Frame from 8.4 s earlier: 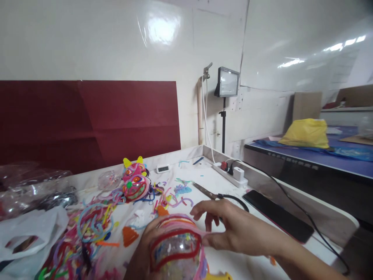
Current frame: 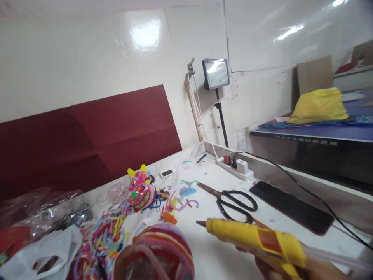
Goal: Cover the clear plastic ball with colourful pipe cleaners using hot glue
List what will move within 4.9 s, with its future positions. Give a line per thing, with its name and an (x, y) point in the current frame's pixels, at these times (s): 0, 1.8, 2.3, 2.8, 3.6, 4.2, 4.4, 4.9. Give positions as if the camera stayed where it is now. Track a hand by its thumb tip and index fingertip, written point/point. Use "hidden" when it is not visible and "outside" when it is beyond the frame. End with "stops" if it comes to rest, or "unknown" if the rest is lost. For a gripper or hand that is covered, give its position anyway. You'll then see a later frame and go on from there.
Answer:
clear plastic ball with pipe cleaners: hidden (167, 257) (166, 256) (168, 256) (164, 266) (165, 268) (167, 265) (171, 261)
light pink pipe cleaner: hidden (230, 240) (207, 235) (197, 235) (182, 239) (180, 234) (179, 235) (183, 233)

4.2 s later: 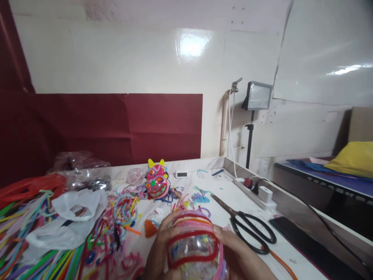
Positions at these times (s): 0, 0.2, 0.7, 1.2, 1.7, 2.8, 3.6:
clear plastic ball with pipe cleaners: (194, 247) (194, 246) (196, 245) (193, 241) (191, 243) (186, 248) (182, 244)
light pink pipe cleaner: (210, 226) (210, 225) (212, 226) (215, 224) (210, 226) (210, 235) (211, 233)
left hand: (177, 278)/(178, 231) outside/(178, 232) (176, 271)/(172, 222) (177, 251)/(172, 214) (173, 252)/(174, 216) (181, 265)/(163, 208) (178, 245)/(172, 223)
right hand: (210, 226)/(196, 229) (214, 227)/(194, 223) (214, 226)/(200, 225) (212, 221)/(199, 221) (207, 224)/(196, 224) (206, 231)/(202, 240) (205, 225)/(202, 235)

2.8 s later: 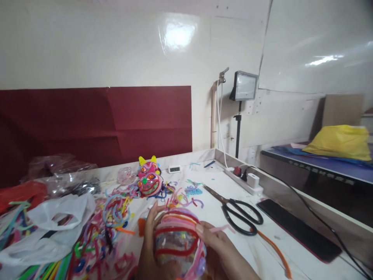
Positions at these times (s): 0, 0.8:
left hand: (173, 262)/(154, 206) (170, 242)/(164, 221)

